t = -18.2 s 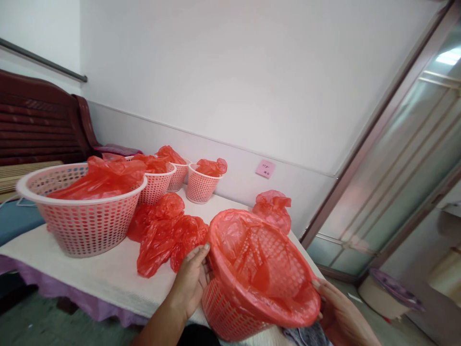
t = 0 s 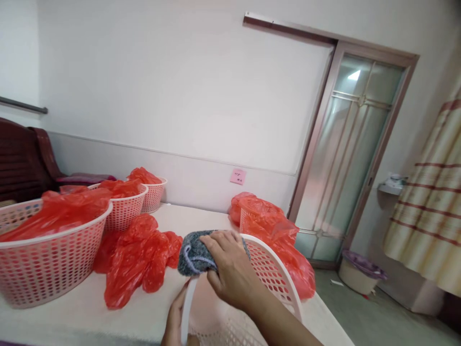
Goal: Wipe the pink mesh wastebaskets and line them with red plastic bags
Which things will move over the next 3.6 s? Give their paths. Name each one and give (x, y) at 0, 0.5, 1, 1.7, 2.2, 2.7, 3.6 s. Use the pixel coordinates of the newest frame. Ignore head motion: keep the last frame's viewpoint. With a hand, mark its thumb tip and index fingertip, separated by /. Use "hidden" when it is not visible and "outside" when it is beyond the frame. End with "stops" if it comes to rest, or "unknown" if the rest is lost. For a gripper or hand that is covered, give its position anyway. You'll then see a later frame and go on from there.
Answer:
pink mesh wastebasket: hidden hidden (228, 305) (219, 306) (221, 310) (219, 313) (193, 308)
grey cleaning cloth: (202, 252) (249, 248) (247, 253) (250, 260) (261, 266) (235, 261) (251, 284)
right hand: (214, 268)/(200, 242) (259, 252)/(250, 234) (257, 261)/(247, 238) (260, 271)/(256, 249) (267, 277)/(264, 257) (254, 274)/(248, 247) (252, 292)/(247, 285)

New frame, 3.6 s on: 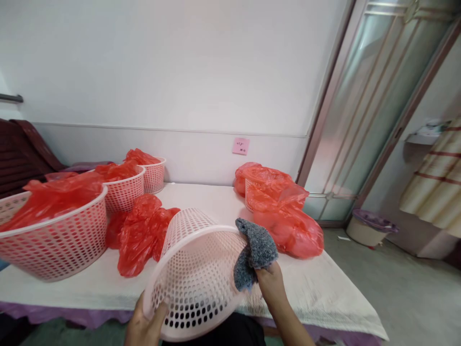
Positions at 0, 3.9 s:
pink mesh wastebasket: (198, 274) (239, 288)
grey cleaning cloth: (254, 251) (213, 292)
left hand: (165, 290)/(160, 279) (204, 316)/(193, 301)
right hand: (254, 258)/(249, 252) (205, 320)/(195, 300)

